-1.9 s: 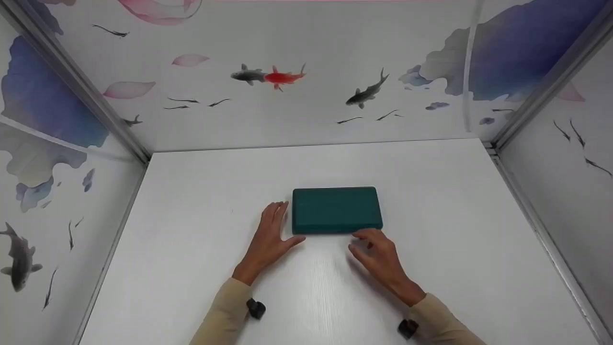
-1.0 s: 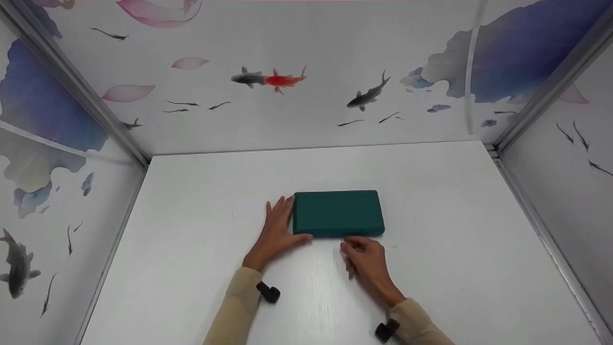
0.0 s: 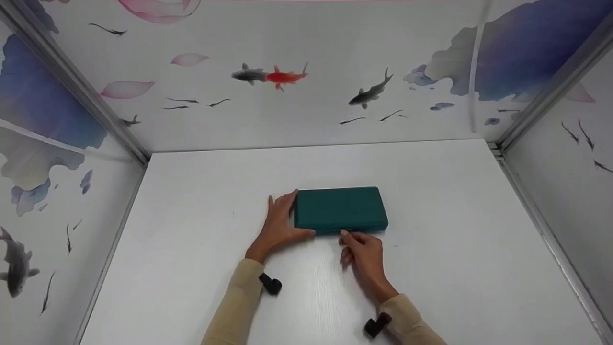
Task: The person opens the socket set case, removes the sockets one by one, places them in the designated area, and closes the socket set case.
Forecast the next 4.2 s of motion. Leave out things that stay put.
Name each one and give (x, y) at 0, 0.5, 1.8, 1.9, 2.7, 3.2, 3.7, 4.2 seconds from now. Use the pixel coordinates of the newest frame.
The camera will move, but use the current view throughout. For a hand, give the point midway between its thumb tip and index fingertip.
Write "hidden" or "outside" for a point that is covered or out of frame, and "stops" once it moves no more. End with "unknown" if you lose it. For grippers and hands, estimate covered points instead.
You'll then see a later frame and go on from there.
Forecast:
right hand: (345, 235) (346, 230) (347, 236) (346, 236) (369, 232) (388, 216) (391, 211) (393, 198)

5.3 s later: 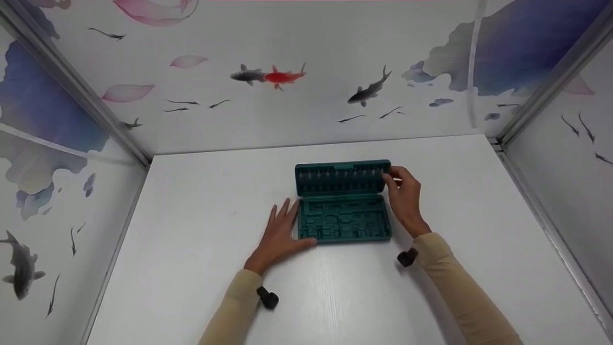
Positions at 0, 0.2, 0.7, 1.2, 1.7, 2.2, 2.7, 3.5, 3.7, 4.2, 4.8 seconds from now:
right hand: (387, 174) (385, 177) (384, 177) (385, 178) (384, 180) (382, 181) (385, 176) (375, 171) stops

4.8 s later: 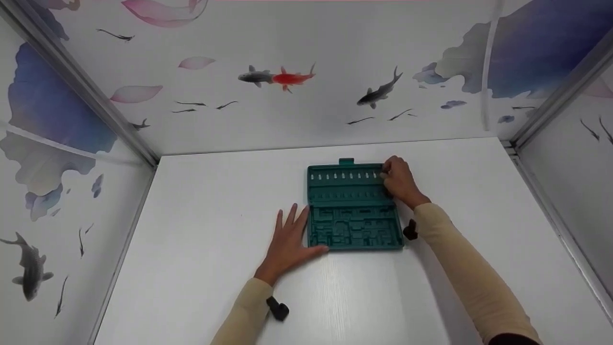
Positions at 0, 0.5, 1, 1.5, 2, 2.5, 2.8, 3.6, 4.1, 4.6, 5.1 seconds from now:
small metal bit socket: (382, 174) (384, 175) (387, 172) (400, 186) (408, 199) (408, 199) (408, 200) hidden hidden hidden hidden
right hand: (387, 172) (388, 174) (391, 172) (403, 186) (412, 201) (412, 202) (411, 202) (413, 198) (394, 183) (378, 177) (376, 177)

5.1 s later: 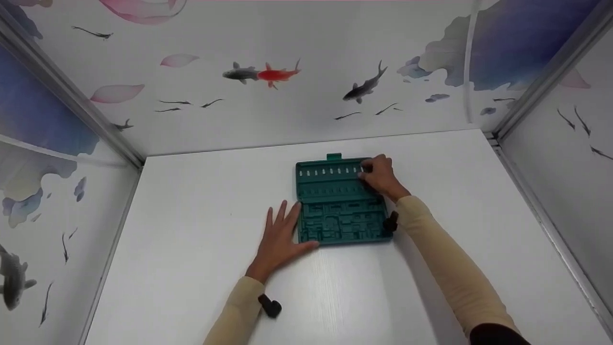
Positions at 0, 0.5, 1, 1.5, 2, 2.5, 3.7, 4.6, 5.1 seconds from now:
small metal bit socket: (362, 170) (363, 169) (372, 155) (397, 171) (407, 191) (403, 193) (399, 194) hidden hidden
right hand: (364, 172) (365, 170) (374, 158) (399, 174) (410, 195) (407, 194) (407, 193) (370, 176) (359, 172)

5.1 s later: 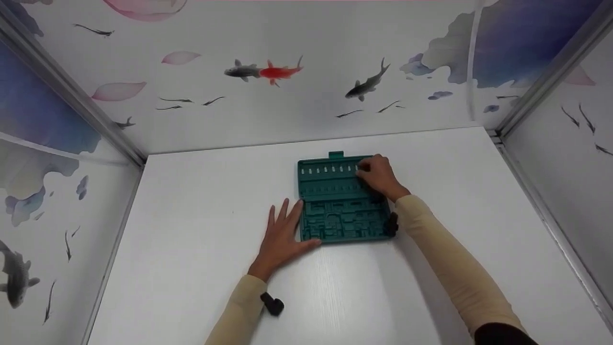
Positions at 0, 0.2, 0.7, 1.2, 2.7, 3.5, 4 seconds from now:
small metal bit socket: (356, 168) (357, 168) (357, 168) (358, 168) (400, 177) (409, 188) (409, 189)
right hand: (361, 170) (361, 170) (362, 170) (363, 168) (403, 181) (412, 190) (413, 192)

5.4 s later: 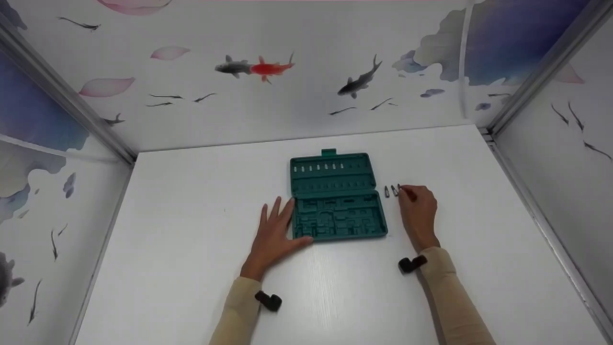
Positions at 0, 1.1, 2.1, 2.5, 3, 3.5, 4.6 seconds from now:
small metal bit socket: (342, 166) (342, 166) (342, 166) (342, 166) (342, 167) (342, 166) (363, 152)
right hand: (404, 190) (403, 189) (392, 173) (364, 169) (346, 168) (346, 167) (366, 151)

